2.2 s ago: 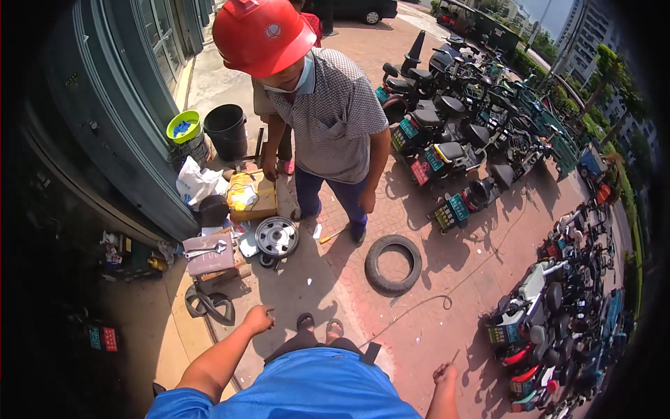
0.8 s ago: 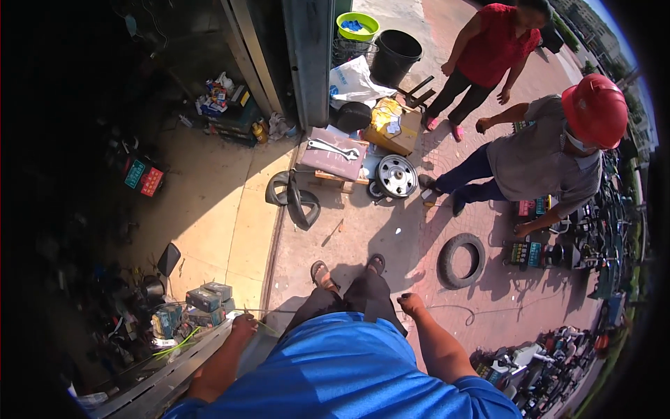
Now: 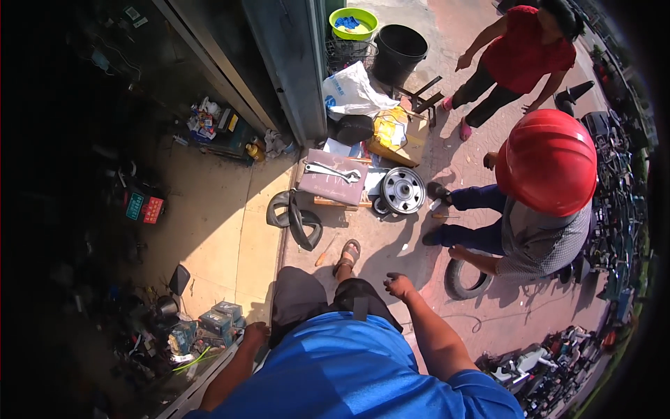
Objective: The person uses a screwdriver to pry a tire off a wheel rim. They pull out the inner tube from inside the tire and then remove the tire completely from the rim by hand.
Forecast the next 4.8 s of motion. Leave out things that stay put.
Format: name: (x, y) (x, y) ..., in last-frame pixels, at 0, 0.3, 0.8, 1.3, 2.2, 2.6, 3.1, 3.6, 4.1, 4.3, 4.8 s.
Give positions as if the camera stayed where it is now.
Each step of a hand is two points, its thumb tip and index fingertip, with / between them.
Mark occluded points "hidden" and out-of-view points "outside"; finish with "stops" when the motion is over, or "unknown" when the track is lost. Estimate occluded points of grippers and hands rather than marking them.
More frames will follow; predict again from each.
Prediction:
black rubber inner tube: (294, 219) (294, 219) (294, 219) (299, 223) (295, 224) (327, 243) (307, 290) (316, 322) (319, 320) (320, 312) (306, 270)
left hand: (267, 325)/(271, 321) (272, 315)/(275, 317) (256, 286)/(242, 273) (256, 305)/(247, 298) (269, 283)/(262, 282) (261, 260)/(260, 249) (272, 255)/(307, 257) (276, 289)/(302, 287) (193, 280)/(199, 268) (179, 293)/(182, 282) (201, 276)/(207, 269)
right hand: (384, 282)/(386, 275) (398, 275)/(399, 267) (369, 316)/(374, 314) (302, 247)/(308, 246) (300, 248)/(301, 247) (323, 275)/(324, 269) (298, 318)/(300, 315) (293, 357)/(295, 351) (304, 354)/(306, 348) (313, 337)/(317, 331) (313, 295)/(324, 283)

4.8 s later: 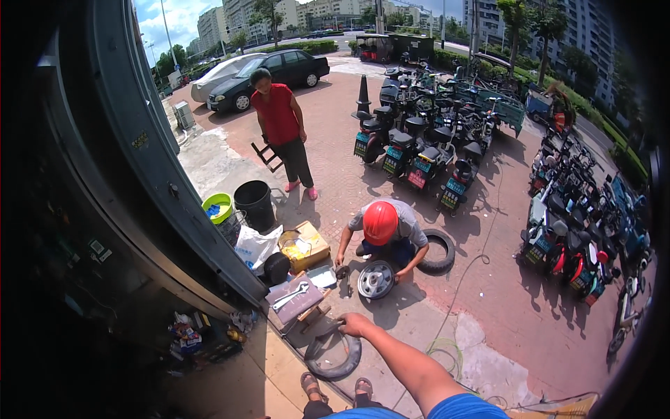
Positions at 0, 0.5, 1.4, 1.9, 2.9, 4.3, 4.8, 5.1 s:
left hand: outside/(273, 415) (283, 415)/(282, 408) (302, 418)/(301, 417) (286, 396)/(286, 379) (264, 411)/(258, 412) (284, 389)/(280, 382) (281, 412)/(277, 405) outside
right hand: (339, 329)/(337, 321) (304, 100)/(315, 74) (382, 391)/(392, 392) (269, 374)/(262, 379) (358, 372)/(368, 378) (623, 319)/(621, 316) (434, 399)/(435, 397) (418, 365)/(417, 367)

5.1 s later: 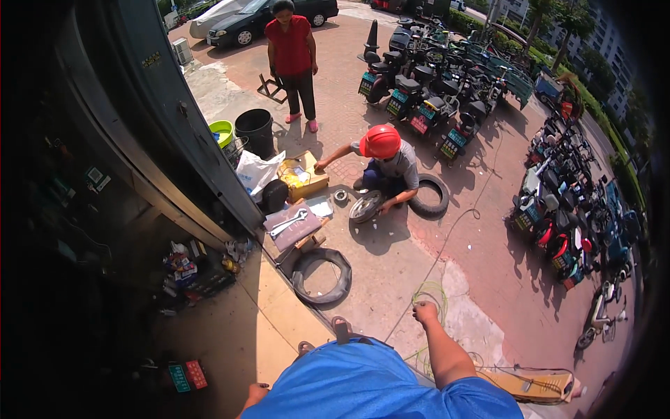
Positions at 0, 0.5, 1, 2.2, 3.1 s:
left hand: (271, 390)/(267, 385) (292, 395)/(289, 393) (283, 391)/(281, 387) (294, 418)/(291, 417) (284, 413)/(278, 410)
right hand: (415, 307)/(413, 309) (387, 322)/(388, 325) (399, 318)/(399, 321) (354, 322)/(354, 314) (318, 275)/(318, 261)

